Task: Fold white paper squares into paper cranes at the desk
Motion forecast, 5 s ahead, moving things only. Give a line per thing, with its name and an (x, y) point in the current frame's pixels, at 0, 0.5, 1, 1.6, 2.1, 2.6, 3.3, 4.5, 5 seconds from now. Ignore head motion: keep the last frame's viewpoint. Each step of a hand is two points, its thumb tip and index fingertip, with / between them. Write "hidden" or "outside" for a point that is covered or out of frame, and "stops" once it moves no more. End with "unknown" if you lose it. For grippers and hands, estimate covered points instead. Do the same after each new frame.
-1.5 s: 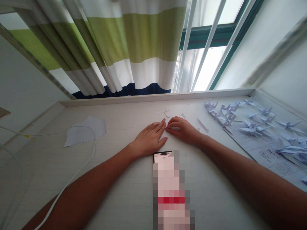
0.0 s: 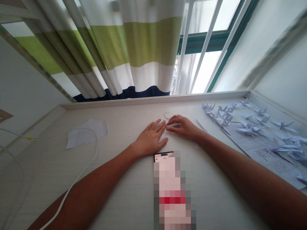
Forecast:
white paper square: hidden hidden hidden hidden (163, 132) (161, 131) (161, 125) (165, 135) (171, 128)
thin white paper strip: (167, 125) (169, 121) (170, 120) (170, 120) (174, 115) (182, 116) (186, 116) stops
left hand: (167, 139)/(167, 124) (167, 139)/(167, 124) (168, 138)/(167, 123) (169, 138)/(167, 122) (169, 138)/(167, 123) (165, 135)/(162, 121) (167, 128)/(162, 122) (168, 131)/(160, 128) (173, 138)/(169, 127)
right hand: (167, 127)/(166, 126) (168, 124)/(168, 126) (168, 123)/(167, 125) (168, 123)/(167, 125) (177, 113)/(176, 115) (186, 117)/(178, 114) (174, 128)/(170, 125) (170, 140)/(171, 142) (173, 128)/(176, 134)

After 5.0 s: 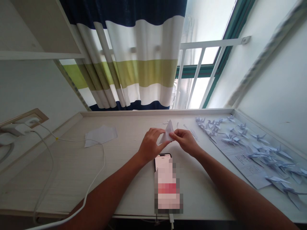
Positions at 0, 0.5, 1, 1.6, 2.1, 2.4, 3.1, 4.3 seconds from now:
white paper square: (168, 133) (166, 133) (166, 133) (166, 139) (170, 135) (169, 135) (173, 144) (174, 144)
left hand: (169, 141)/(167, 133) (160, 130)/(159, 129) (159, 130)/(159, 130) (157, 134)/(160, 136) (167, 136)/(165, 139) (168, 138)/(166, 141) (171, 147)/(170, 149) (172, 146)/(170, 150)
right hand: (169, 133)/(172, 138) (172, 130)/(176, 136) (172, 132)/(170, 135) (177, 131)/(176, 132) (172, 131)/(171, 134) (172, 133)/(170, 131) (172, 132)/(170, 134) (174, 129)/(172, 130)

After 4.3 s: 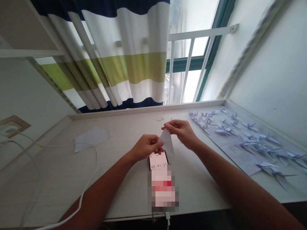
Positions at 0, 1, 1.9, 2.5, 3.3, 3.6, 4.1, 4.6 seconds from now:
white paper square: (166, 140) (164, 137) (168, 139) (167, 137) (164, 133) (162, 131) (160, 131) (155, 134)
left hand: (165, 143)/(163, 146) (163, 139)/(163, 141) (165, 142)/(164, 148) (164, 140)/(163, 145) (157, 130)/(160, 139) (161, 134)/(161, 139) (159, 132)/(160, 135) (153, 127)/(154, 131)
right hand: (166, 125)/(164, 126) (168, 123)/(163, 128) (165, 125)/(166, 132) (164, 126)/(165, 133) (163, 128)/(167, 136) (162, 130)/(166, 139) (161, 132)/(164, 140) (158, 136)/(164, 143)

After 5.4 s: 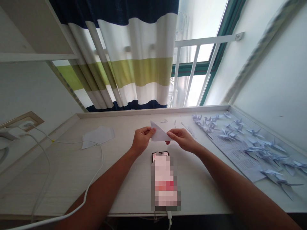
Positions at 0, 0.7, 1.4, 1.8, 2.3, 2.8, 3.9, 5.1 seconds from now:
white paper square: (159, 133) (162, 134) (163, 133) (161, 131) (160, 131) (163, 130) stops
left hand: (157, 128)/(157, 131) (157, 128)/(158, 127) (162, 131)/(163, 134) (158, 129)/(159, 134) (159, 130)/(158, 135) (160, 133)/(159, 131) (154, 131)/(157, 125) (157, 129)/(149, 131)
right hand: (167, 133)/(165, 139) (165, 133)/(166, 138) (166, 131)/(168, 138) (167, 131)/(171, 140) (166, 135)/(163, 131) (168, 131)/(169, 132) (175, 125)/(170, 126) (171, 128)/(175, 125)

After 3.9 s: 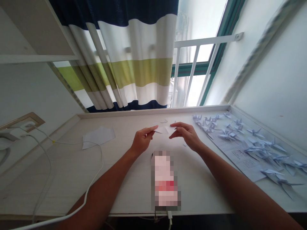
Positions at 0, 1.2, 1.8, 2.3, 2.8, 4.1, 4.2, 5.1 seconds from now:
white paper square: (165, 130) (164, 128) (162, 131) (162, 127) (163, 131) (161, 133) (161, 133) (164, 138)
left hand: (154, 132)/(157, 126) (157, 129)/(149, 132) (158, 131)/(156, 128) (156, 131)/(155, 130) (158, 132)/(158, 129) (158, 132)/(156, 129) (158, 132)/(156, 129) (161, 133)/(159, 134)
right hand: (175, 126)/(170, 126) (170, 128)/(174, 125) (168, 131)/(169, 128) (170, 129)/(169, 130) (169, 130)/(170, 130) (169, 131)/(166, 129) (169, 130)/(166, 129) (166, 131)/(167, 133)

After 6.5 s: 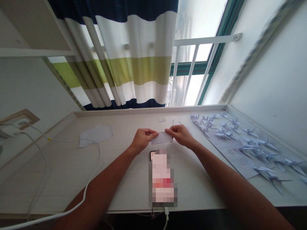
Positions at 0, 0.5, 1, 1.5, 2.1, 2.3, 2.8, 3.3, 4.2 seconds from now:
white paper square: (162, 138) (158, 127) (161, 129) (160, 126) (161, 128) (160, 128) (160, 131) (161, 136) (160, 133)
left hand: (160, 132)/(158, 133) (155, 126)/(153, 127) (155, 125)/(157, 127) (154, 127)/(148, 123) (156, 130)/(155, 123) (156, 130)/(154, 125) (156, 130)/(155, 129) (160, 132)/(159, 133) (156, 129)/(155, 130)
right hand: (165, 128)/(169, 136) (162, 128)/(160, 130) (164, 129)/(166, 125) (168, 126)/(170, 125) (167, 128)/(167, 124) (166, 129)/(166, 125) (166, 129)/(166, 129) (164, 132)/(162, 131) (168, 127)/(166, 127)

